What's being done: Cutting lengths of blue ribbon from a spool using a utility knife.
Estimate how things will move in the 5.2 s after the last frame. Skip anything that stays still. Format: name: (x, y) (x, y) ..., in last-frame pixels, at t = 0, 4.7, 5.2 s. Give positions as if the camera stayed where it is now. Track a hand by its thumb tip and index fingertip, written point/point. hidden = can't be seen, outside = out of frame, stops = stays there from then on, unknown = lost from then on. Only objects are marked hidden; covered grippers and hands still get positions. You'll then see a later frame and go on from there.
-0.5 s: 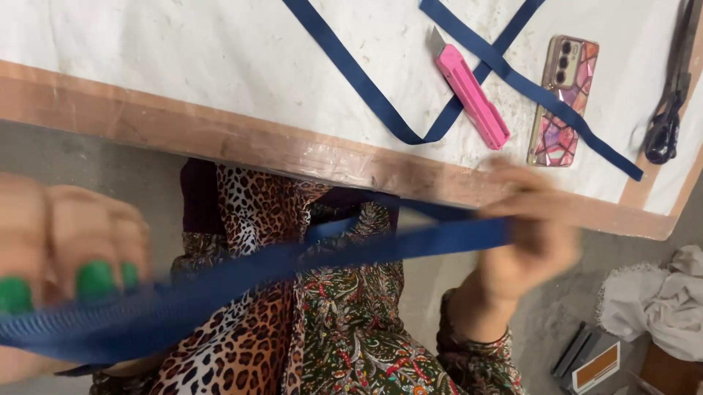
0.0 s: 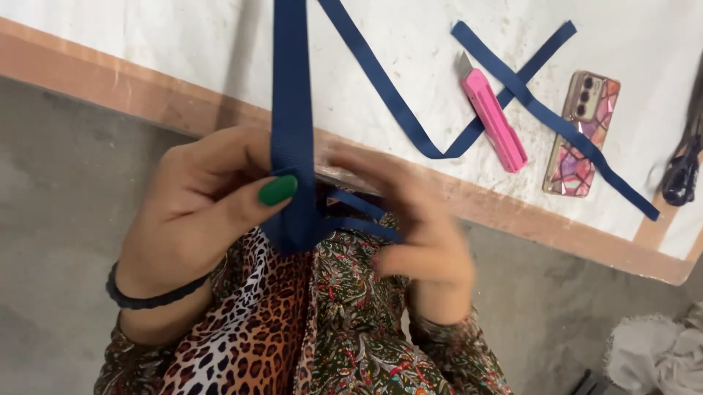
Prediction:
long blue ribbon: (292, 159) (290, 175) (328, 173)
right hand: (400, 263)/(364, 184) (517, 252)/(514, 249) (523, 331)/(525, 330)

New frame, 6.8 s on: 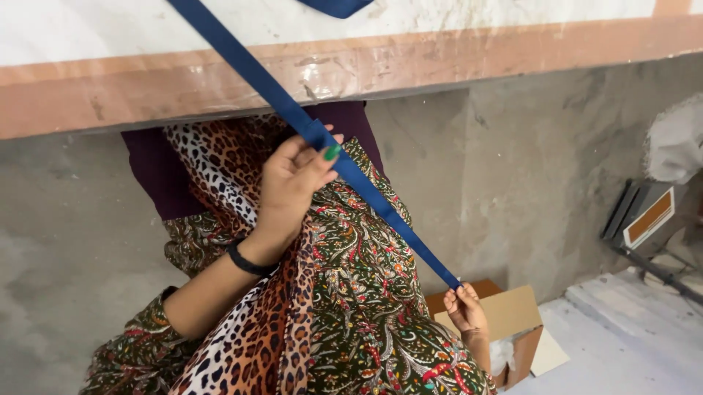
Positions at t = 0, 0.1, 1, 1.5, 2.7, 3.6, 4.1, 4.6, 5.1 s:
long blue ribbon: (321, 137) (319, 138) (324, 120) (334, 122) (217, 141) (101, 71) (84, 88) (135, 102) (159, 113)
left hand: (323, 146)/(327, 132) (329, 153)/(326, 133) (305, 143)/(309, 140) (298, 147)/(300, 144) (235, 179)/(237, 183) (134, 116)/(133, 120) (88, 122)/(102, 129) (138, 126)/(146, 124) (143, 136)/(147, 134)
right hand: (459, 287)/(460, 286) (460, 285)/(461, 284) (464, 269)/(461, 270) (446, 276)/(445, 275) outside outside outside (181, 145)/(173, 109) (183, 183)/(185, 182)

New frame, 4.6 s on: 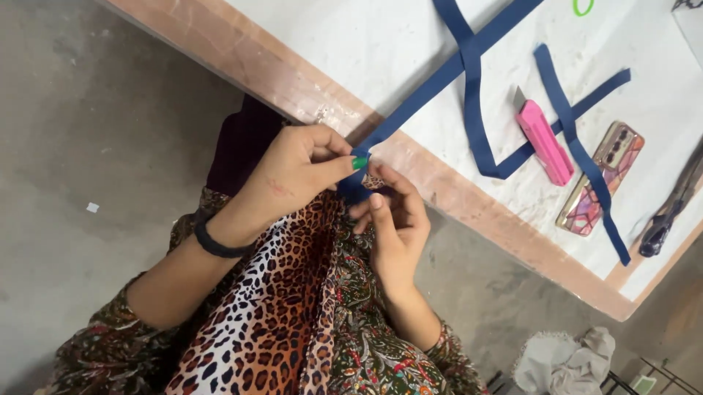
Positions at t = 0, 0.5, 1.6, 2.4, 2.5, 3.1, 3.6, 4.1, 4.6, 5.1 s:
long blue ribbon: (365, 147) (361, 158) (335, 153) (326, 140) (329, 140) (327, 136) (359, 124) (260, 88) (252, 85) (353, 158)
pink utility knife: (543, 139) (543, 139) (543, 139) (544, 130) (546, 128) (530, 119) (570, 191) stops
left hand: (354, 162)/(351, 159) (350, 168)/(344, 163) (315, 166)/(319, 168) (308, 151)/(314, 153) (311, 151)/(317, 154) (309, 150)/(314, 153) (330, 152)/(332, 148) (237, 117)/(241, 129) (267, 124)/(266, 131) (390, 183)/(394, 182)
right hand: (374, 195)/(383, 169) (328, 206)/(323, 202) (319, 189)/(305, 183) (533, 144)/(556, 120) (533, 141)/(552, 123) (518, 137)/(529, 118) (539, 168)/(561, 157) (442, 223)/(432, 224) (439, 241)/(436, 240) (396, 315)/(393, 313)

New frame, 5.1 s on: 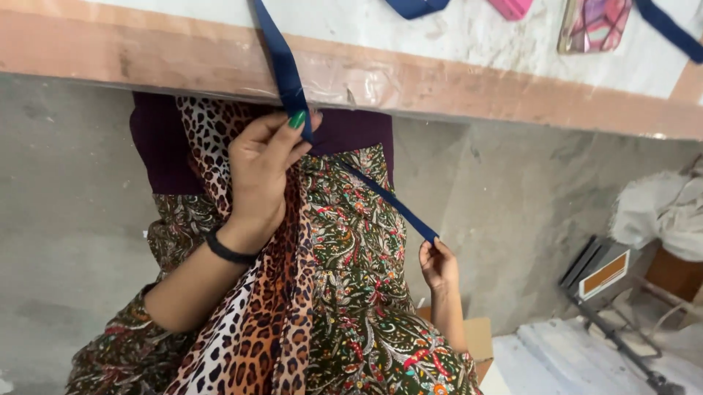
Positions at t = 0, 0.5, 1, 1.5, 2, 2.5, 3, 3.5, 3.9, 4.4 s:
long blue ribbon: (293, 101) (311, 123) (318, 128) (272, 136) (244, 148) (240, 152) (237, 145) (229, 142) (225, 138) (216, 135)
left hand: (293, 121)/(303, 116) (316, 122)/(319, 120) (322, 123)/(326, 125) (285, 135)/(288, 148) (247, 145)/(255, 154) (237, 147)/(247, 146) (235, 135)/(242, 133) (223, 122)/(226, 106) (222, 123)/(222, 107) (226, 133)/(232, 128)
right hand: (437, 238)/(434, 238) (434, 270)/(436, 267) (438, 281)/(440, 280) (429, 279)/(431, 277) (409, 270)/(409, 267) (401, 268)/(401, 264) (366, 274)/(362, 266) (341, 259)/(335, 251) (340, 257)/(335, 250) (341, 250)/(336, 240)

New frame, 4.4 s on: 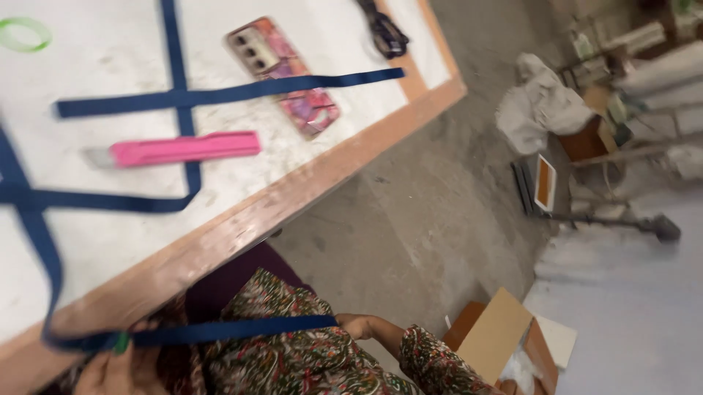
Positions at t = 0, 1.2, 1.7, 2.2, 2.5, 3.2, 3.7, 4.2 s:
long blue ribbon: (137, 338) (131, 345) (113, 347) (68, 366) (64, 364) (61, 350) (56, 344) (46, 347)
pink utility knife: (179, 148) (106, 201) (115, 216) (86, 371) outside outside outside outside
left hand: (124, 337)/(130, 329) (147, 368)/(154, 369) (121, 372)/(129, 369) outside/(85, 384) (74, 390)/(87, 382) (71, 374)/(86, 354) (62, 364)/(80, 356) (60, 367)/(77, 364)
right hand: (328, 338)/(321, 332) (170, 190)/(143, 162) (141, 194)/(118, 168) (137, 332)/(111, 310) (87, 366)/(36, 357) (91, 367)/(29, 369) (72, 359)/(13, 361) (81, 367)/(17, 372)

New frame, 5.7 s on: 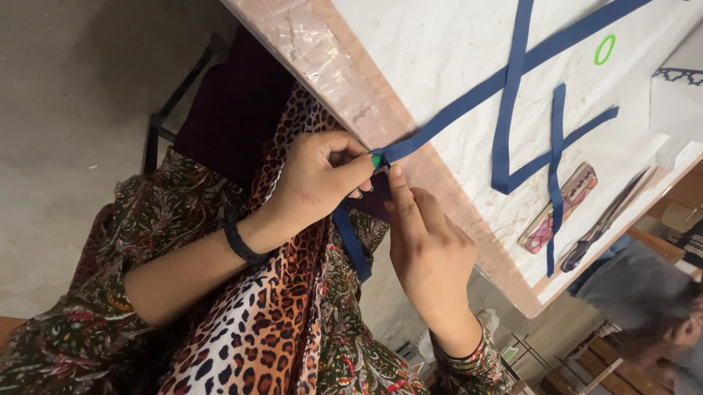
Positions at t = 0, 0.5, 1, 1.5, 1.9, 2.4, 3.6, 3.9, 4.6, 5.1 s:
long blue ribbon: (388, 154) (391, 148) (395, 174) (404, 185) (412, 190) (400, 184) (270, 72) (289, 76) (285, 70) (286, 69)
pink utility knife: hidden hidden (412, 242) (435, 221) (421, 227) (423, 240) (427, 222) stops
left hand: (373, 159)/(372, 169) (372, 158)/(372, 167) (375, 183)/(377, 188) (392, 199)/(393, 194) (396, 204)/(401, 201) (376, 194)/(381, 188) (254, 90)/(244, 87) (272, 91)/(265, 94) (264, 83)/(262, 87) (263, 86)/(263, 89)
right hand: (391, 206)/(398, 166) (393, 217)/(396, 179) (417, 234)/(436, 201) (405, 201)/(412, 189) (425, 198)/(421, 203) (412, 222)/(419, 210) (416, 223)/(413, 208) (424, 224)/(415, 205) (422, 224)/(414, 216) (419, 223)/(411, 218)

